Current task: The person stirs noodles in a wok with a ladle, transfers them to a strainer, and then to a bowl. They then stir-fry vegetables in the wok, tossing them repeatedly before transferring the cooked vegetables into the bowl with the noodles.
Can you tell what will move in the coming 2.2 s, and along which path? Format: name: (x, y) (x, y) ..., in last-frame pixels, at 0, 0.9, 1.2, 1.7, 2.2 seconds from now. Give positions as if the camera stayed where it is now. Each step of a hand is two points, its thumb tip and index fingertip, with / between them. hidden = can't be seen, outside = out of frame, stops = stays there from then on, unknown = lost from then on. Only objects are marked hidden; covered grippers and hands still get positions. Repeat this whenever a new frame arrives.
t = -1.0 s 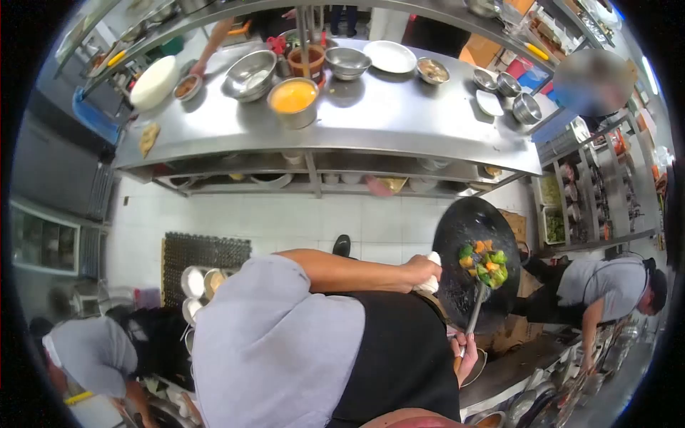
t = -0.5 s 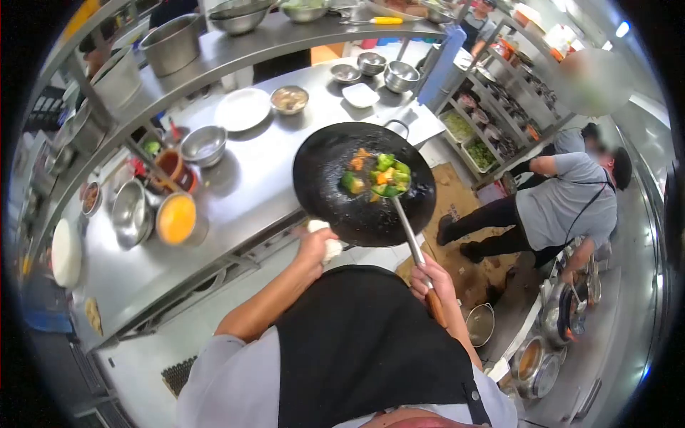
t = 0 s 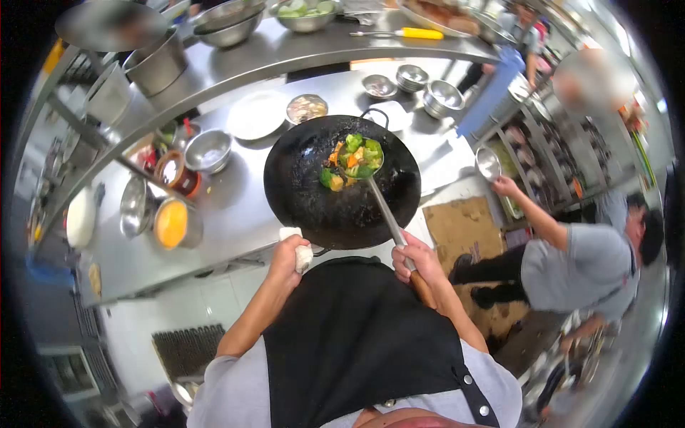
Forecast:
black wok: (342, 182) (221, 286) (227, 277) (241, 276) (237, 303)
metal ladle with wooden handle: (392, 223) (253, 162) (244, 147) (262, 215) (272, 212)
white cloth: (298, 248) (276, 353) (281, 341) (303, 325) (303, 342)
left hand: (305, 240)/(302, 237) (271, 346)/(271, 345) (279, 334)/(273, 333) (298, 318)/(294, 319) (294, 334)/(292, 335)
right hand: (400, 245)/(392, 227) (269, 180)/(262, 160) (268, 163)/(254, 141) (309, 203)/(291, 196) (306, 180)/(285, 181)

